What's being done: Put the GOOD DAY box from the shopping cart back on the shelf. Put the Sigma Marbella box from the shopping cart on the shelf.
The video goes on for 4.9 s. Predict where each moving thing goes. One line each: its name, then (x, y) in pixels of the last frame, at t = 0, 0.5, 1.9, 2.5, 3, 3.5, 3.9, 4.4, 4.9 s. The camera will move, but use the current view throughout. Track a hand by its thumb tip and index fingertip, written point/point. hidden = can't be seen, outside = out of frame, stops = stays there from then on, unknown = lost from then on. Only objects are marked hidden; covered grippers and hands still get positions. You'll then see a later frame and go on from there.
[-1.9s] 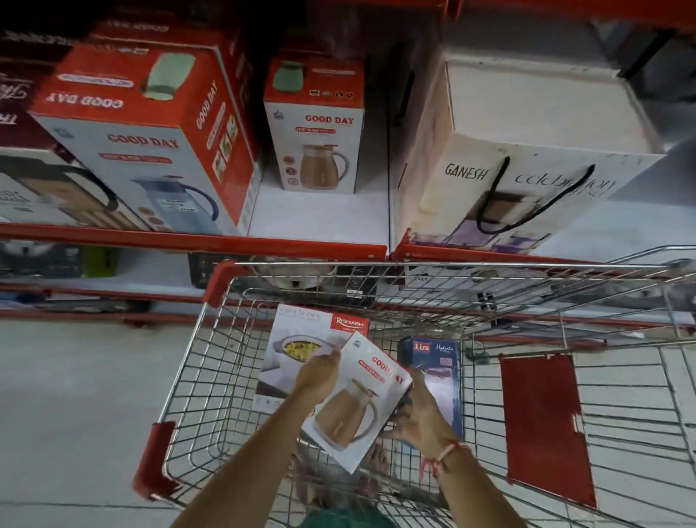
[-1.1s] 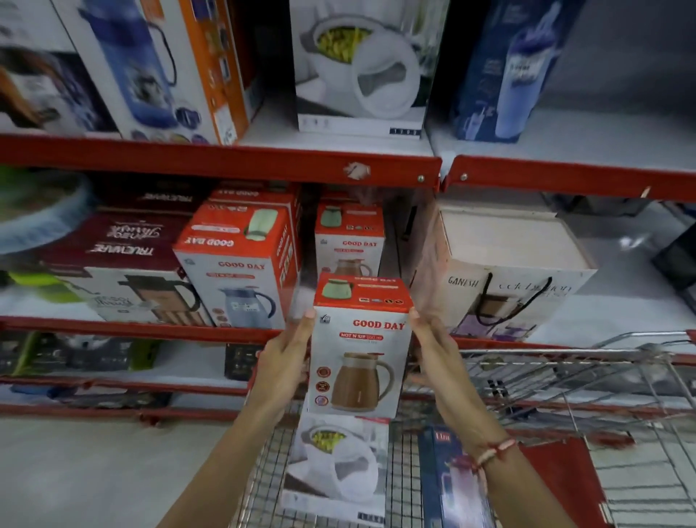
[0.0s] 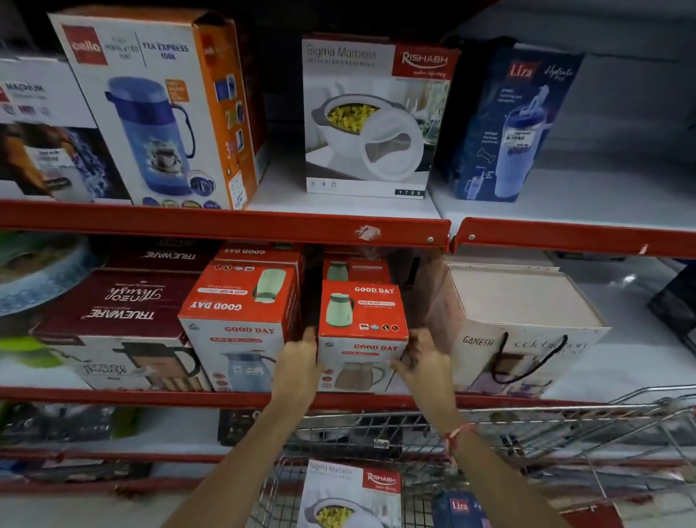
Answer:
Sigma Marbella casserole box: (350, 506) (350, 506) outside outside (492, 391) (458, 90) (409, 114) (392, 127) (404, 141)
left hand: (324, 358)/(313, 332) (327, 368)/(313, 340) outside outside (409, 437)/(380, 358) (363, 154)/(329, 90) (336, 170)/(307, 124) (332, 173)/(307, 130) (396, 313)/(390, 302)
right hand: (386, 364)/(403, 337) (385, 371)/(400, 343) outside/(424, 517) outside/(573, 505) (572, 428)/(589, 344) (488, 198)/(576, 91) (438, 203)/(501, 124) (428, 196)/(481, 121) (473, 346)/(474, 308)

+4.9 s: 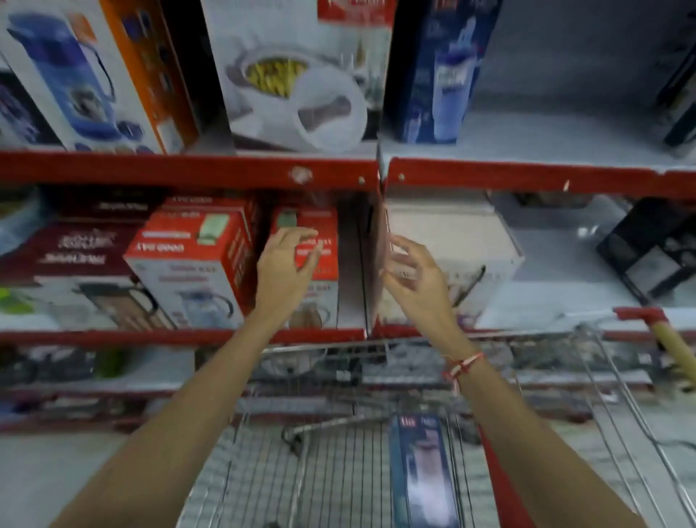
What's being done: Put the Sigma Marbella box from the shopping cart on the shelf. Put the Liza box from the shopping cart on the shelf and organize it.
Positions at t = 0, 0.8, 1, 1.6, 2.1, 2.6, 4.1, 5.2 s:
blue Liza box with pink tumbler picture: (424, 474) (424, 474) (430, 453) (433, 457) outside (455, 494) (486, 58) (468, 41)
left hand: (317, 245)/(315, 237) (395, 427)/(396, 448) (409, 431)/(412, 460) (391, 438)/(397, 438) (337, 490)/(363, 453) (363, 426)/(361, 365) (439, 82)/(424, 56) outside
right hand: (385, 272)/(387, 238) (454, 433)/(448, 450) (454, 437)/(439, 453) (453, 456)/(447, 433) (479, 508)/(474, 444) (485, 433)/(510, 377) (509, 81)/(519, 66) (458, 40)/(476, 14)

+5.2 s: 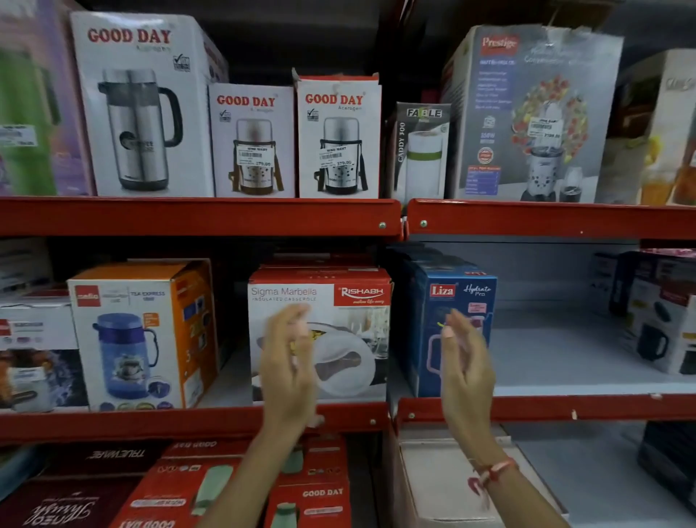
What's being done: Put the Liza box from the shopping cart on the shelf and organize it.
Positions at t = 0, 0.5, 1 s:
left hand: (306, 326)/(311, 306) (396, 339)/(403, 338) (268, 506)/(285, 518)
right hand: (444, 333)/(452, 310) (487, 334)/(486, 321) outside/(349, 522)

